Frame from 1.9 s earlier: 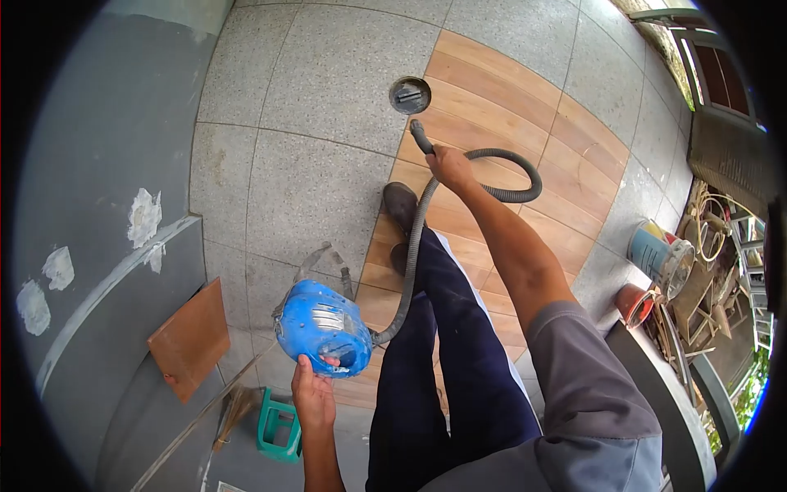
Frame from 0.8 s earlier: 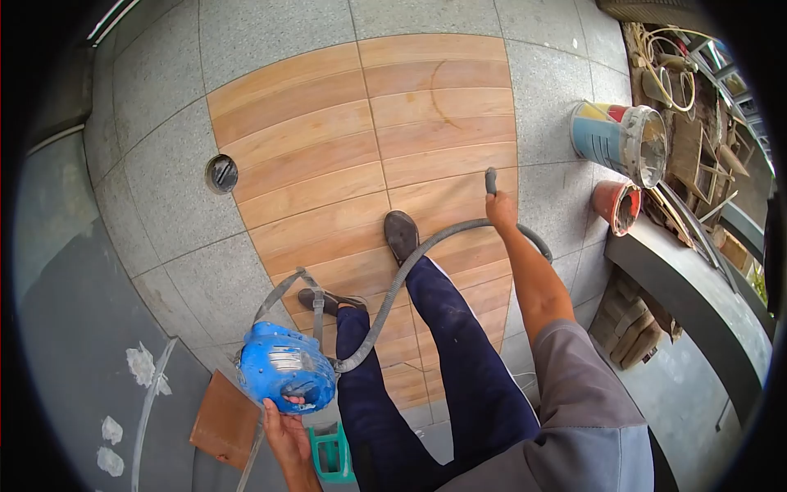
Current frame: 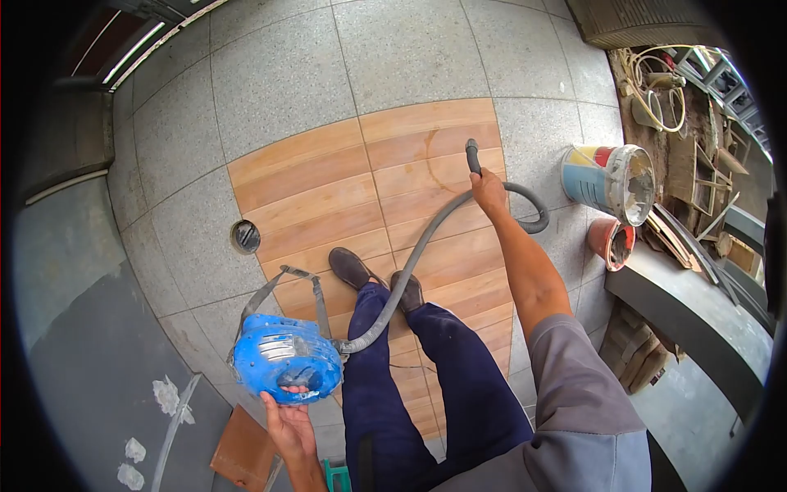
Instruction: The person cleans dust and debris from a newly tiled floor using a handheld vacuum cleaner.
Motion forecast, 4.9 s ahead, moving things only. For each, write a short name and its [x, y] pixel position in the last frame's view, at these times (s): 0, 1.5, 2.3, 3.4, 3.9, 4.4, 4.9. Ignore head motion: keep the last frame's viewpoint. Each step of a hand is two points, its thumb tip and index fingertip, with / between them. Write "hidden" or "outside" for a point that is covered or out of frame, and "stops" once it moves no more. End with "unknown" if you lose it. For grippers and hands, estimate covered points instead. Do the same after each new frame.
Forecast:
blue handheld vacuum cleaner: [287, 360] [256, 170] [228, 192] [158, 297] [144, 344] [112, 327] [118, 311]
grey ribbed vacuum hose: [448, 209] [427, 81] [393, 100] [258, 116] [178, 113] [178, 112] [155, 152]
left hand: [258, 396]/[280, 387] [238, 189]/[253, 192] [208, 215]/[225, 212] [148, 328]/[160, 315] [140, 375]/[146, 363] [106, 354]/[114, 345] [113, 326]/[125, 321]
right hand: [473, 174]/[480, 178] [418, 34]/[426, 39] [340, 116]/[342, 110] [226, 170]/[231, 162] [169, 153]/[173, 143] [152, 101]/[163, 93] [147, 214]/[152, 206]

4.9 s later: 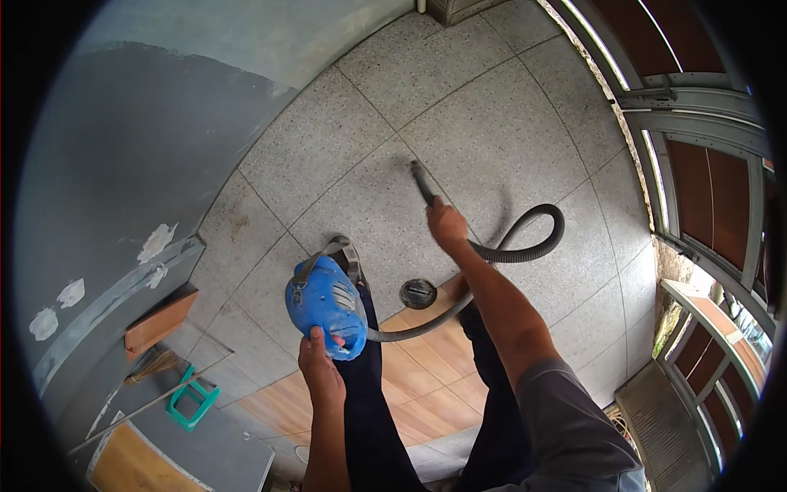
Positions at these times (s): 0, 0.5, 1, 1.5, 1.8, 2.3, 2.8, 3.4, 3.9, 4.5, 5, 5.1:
blue handheld vacuum cleaner: [327, 307] [288, 290] [277, 281] [287, 265] [296, 263] [308, 258] [326, 254] [361, 260] [391, 278] [429, 333] [506, 409] [513, 418]
grey ribbed vacuum hose: [516, 225] [488, 234] [462, 236] [503, 225] [516, 220] [517, 204] [515, 173] [539, 204] [546, 256] [581, 304] [542, 365] [534, 376]
left hand: [313, 331]/[323, 326] [279, 314]/[296, 316] [262, 300]/[283, 300] [274, 282]/[290, 282] [281, 278]/[298, 279] [290, 271]/[305, 274] [308, 264]/[319, 268] [348, 273]/[350, 277] [374, 295]/[376, 297] [405, 352]/[408, 350] [502, 424]/[492, 415] [510, 433]/[500, 426]
right hand: [430, 209]/[438, 205] [322, 244]/[329, 238] [305, 167]/[315, 168] [372, 83]/[380, 91] [397, 85]/[404, 92] [409, 170]/[418, 169] [506, 77]/[512, 82] [568, 159]/[571, 166] [612, 238]/[606, 247] [615, 288]/[612, 293] [540, 428]/[532, 432] [533, 430]/[527, 434]

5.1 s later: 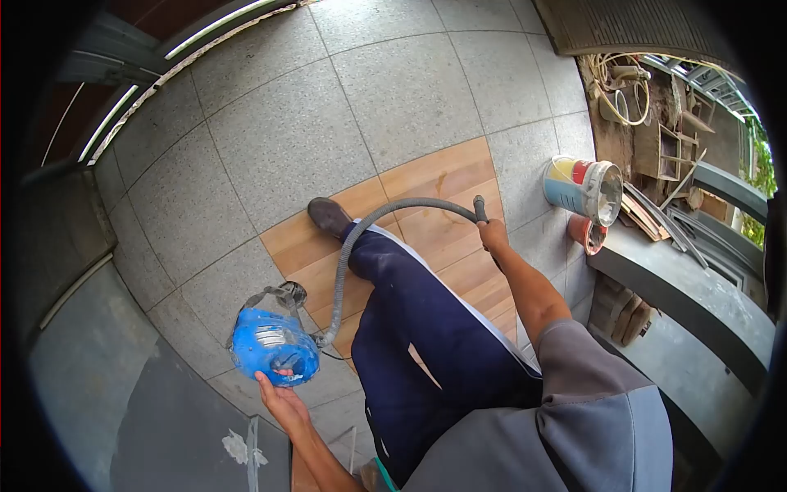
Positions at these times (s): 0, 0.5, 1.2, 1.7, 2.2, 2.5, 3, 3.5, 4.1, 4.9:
blue handheld vacuum cleaner: [274, 348] [359, 239] [425, 177] [418, 194] [382, 251] [392, 279] [403, 359] [463, 377] [518, 397] [606, 396]
grey ribbed vacuum hose: [392, 207] [442, 177] [487, 69] [449, 61] [386, 95] [374, 135] [451, 171] [446, 199] [503, 334] [555, 374]
left hand: [255, 376]/[268, 367] [328, 262]/[348, 266] [410, 177]/[419, 191] [412, 210]/[425, 215] [376, 282]/[390, 270] [386, 311]/[394, 293] [403, 384]/[408, 358] [467, 395]/[461, 377] [514, 409]/[507, 400] [608, 400]/[604, 396]
right hand: [479, 222]/[483, 230] [514, 193]/[516, 201] [483, 46]/[484, 50] [404, 83]/[404, 84] [355, 139]/[358, 135] [372, 93]/[376, 88] [422, 132]/[437, 130] [419, 203]/[419, 187] [526, 353]/[511, 350] [532, 410]/[527, 409]

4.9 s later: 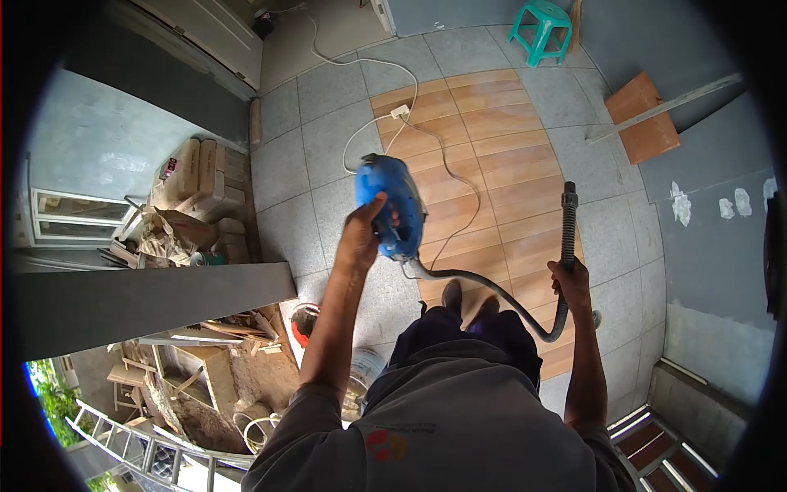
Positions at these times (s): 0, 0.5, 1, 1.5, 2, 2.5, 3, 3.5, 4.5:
blue handheld vacuum cleaner: [390, 207] [237, 141] [260, 18] [199, 16] [167, 76] [204, 59] [208, 69] [221, 55] [268, 48]
grey ribbed vacuum hose: [523, 314] [452, 213] [369, 133] [291, 119] [337, 30] [353, 89] [335, 72] [298, 72] [347, 77]
left hand: [382, 195]/[389, 203] [220, 138]/[222, 138] [225, 11]/[238, 8] [159, 20]/[178, 9] [135, 81]/[144, 82] [184, 58]/[191, 58] [191, 67]/[197, 68] [211, 55]/[214, 56] [255, 42]/[260, 45]
right hand: [552, 263]/[557, 269] [549, 204]/[555, 210] [393, 112]/[388, 118] [302, 152]/[304, 155] outside [427, 34]/[434, 36] [384, 29]/[391, 29] [352, 25]/[357, 24] [372, 58]/[377, 55]

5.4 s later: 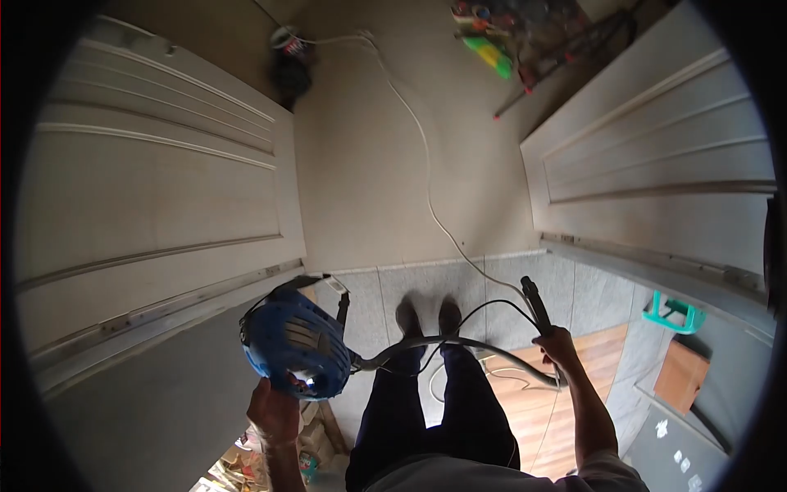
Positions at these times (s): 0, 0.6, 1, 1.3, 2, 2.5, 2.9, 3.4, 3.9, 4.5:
blue handheld vacuum cleaner: [295, 344] [171, 179] [163, 85] [199, 28] outside outside outside [293, 12] [317, 55] [321, 74]
grey ribbed vacuum hose: [473, 343] [357, 106] outside outside outside outside outside outside outside [328, 5]
white extension cord with socket: [473, 267] [395, 98] outside outside outside outside [321, 6] [325, 28] stops
left hand: [260, 378]/[270, 358] [143, 202]/[168, 190] [144, 90]/[168, 81] [183, 29]/[202, 25] [223, 2]/[232, 1] outside outside [284, 15]/[288, 18] [308, 58]/[313, 61] [316, 74]/[320, 76]
right hand: [535, 341]/[541, 342] [522, 21]/[556, 26] unknown

